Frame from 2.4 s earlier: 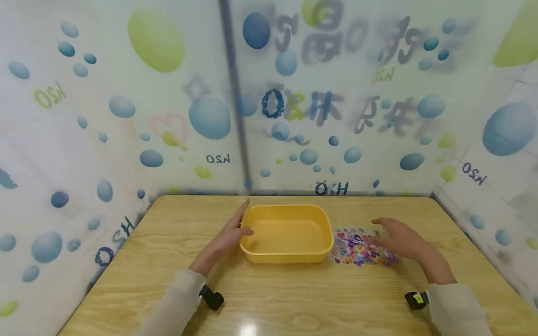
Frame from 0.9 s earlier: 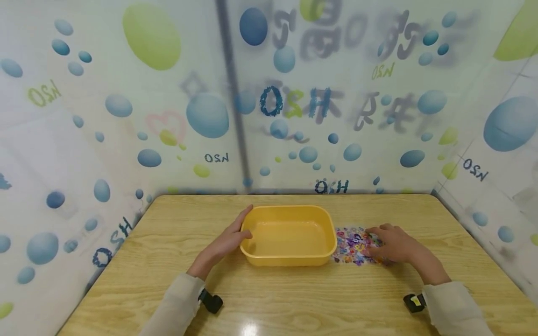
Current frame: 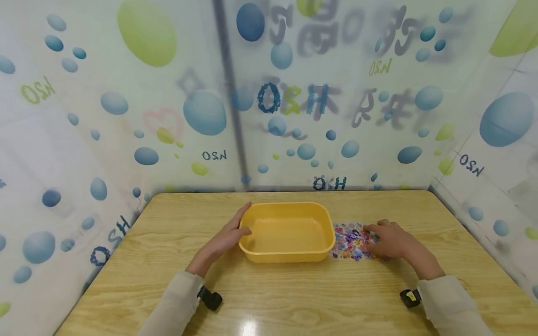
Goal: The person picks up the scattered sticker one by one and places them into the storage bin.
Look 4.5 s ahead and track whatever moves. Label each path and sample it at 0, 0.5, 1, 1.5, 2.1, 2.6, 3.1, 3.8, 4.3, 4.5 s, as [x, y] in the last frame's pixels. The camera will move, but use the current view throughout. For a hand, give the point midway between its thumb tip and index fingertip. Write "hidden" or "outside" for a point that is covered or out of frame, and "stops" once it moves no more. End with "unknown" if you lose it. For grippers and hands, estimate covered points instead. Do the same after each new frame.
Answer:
clear sticker sheet with purple cartoon figure: [356, 237] [356, 237] [356, 236] [356, 235] [357, 235] [358, 225] [356, 213] [352, 214] [339, 213] [332, 210]
right hand: [361, 239] [360, 243] [361, 237] [360, 233] [366, 228] [370, 218] [371, 210] [367, 211] [354, 206] [348, 203]

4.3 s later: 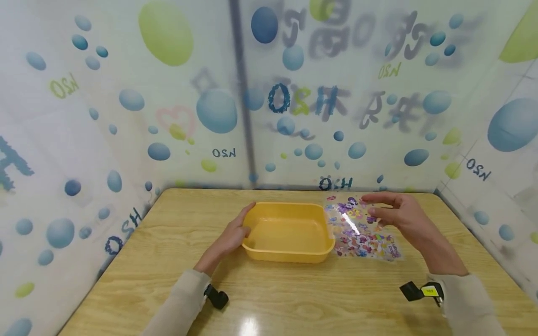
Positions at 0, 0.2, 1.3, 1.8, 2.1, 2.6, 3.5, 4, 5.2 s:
clear sticker sheet with purple cartoon figure: [346, 211] [339, 209] [308, 206] [301, 207] [298, 212] [291, 224] [286, 236] stops
right hand: [360, 205] [354, 202] [314, 193] [306, 195] [299, 201] [287, 211] [292, 226] [296, 233] [309, 215]

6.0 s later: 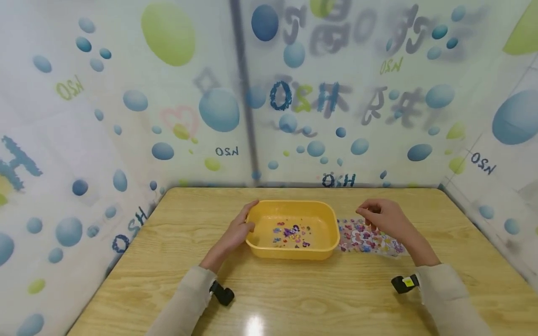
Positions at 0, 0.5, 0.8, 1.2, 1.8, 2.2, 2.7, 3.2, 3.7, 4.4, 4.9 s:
right hand: [352, 213] [366, 222] [370, 227] [370, 231] [368, 233] [367, 233] [367, 233] [366, 235] [365, 234] [367, 230] [367, 226]

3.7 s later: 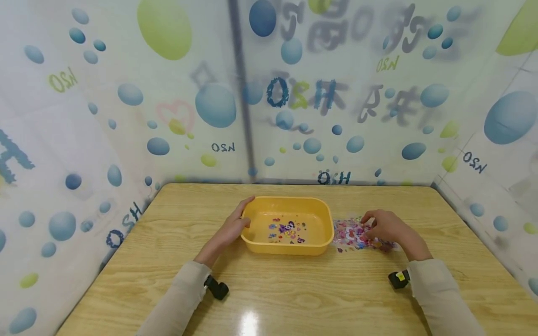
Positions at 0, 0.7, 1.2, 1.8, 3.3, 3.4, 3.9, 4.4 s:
clear sticker sheet with small pink and blue stickers: [354, 231] [353, 228] [353, 227] [354, 225] [350, 206] [346, 206] [320, 209] [297, 213]
right hand: [359, 231] [361, 226] [361, 223] [363, 220] [361, 201] [357, 202] [328, 203] [304, 204]

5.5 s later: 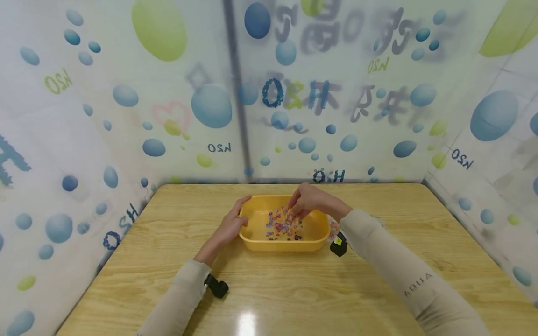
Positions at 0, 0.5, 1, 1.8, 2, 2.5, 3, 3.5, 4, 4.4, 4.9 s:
right hand: [285, 211] [290, 215] [291, 220] [292, 227] [291, 225] [294, 212] [345, 208] [369, 226] [372, 229] [372, 233] [371, 235]

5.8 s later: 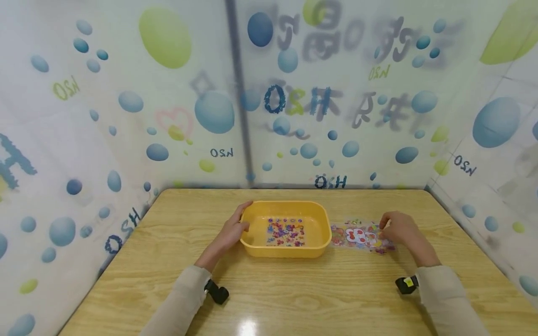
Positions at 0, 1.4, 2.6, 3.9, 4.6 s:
clear sticker sheet with white and red bunny: [357, 234] [362, 201] [283, 214] [282, 226] [281, 228]
right hand: [377, 233] [384, 194] [292, 201] [300, 213] [299, 220]

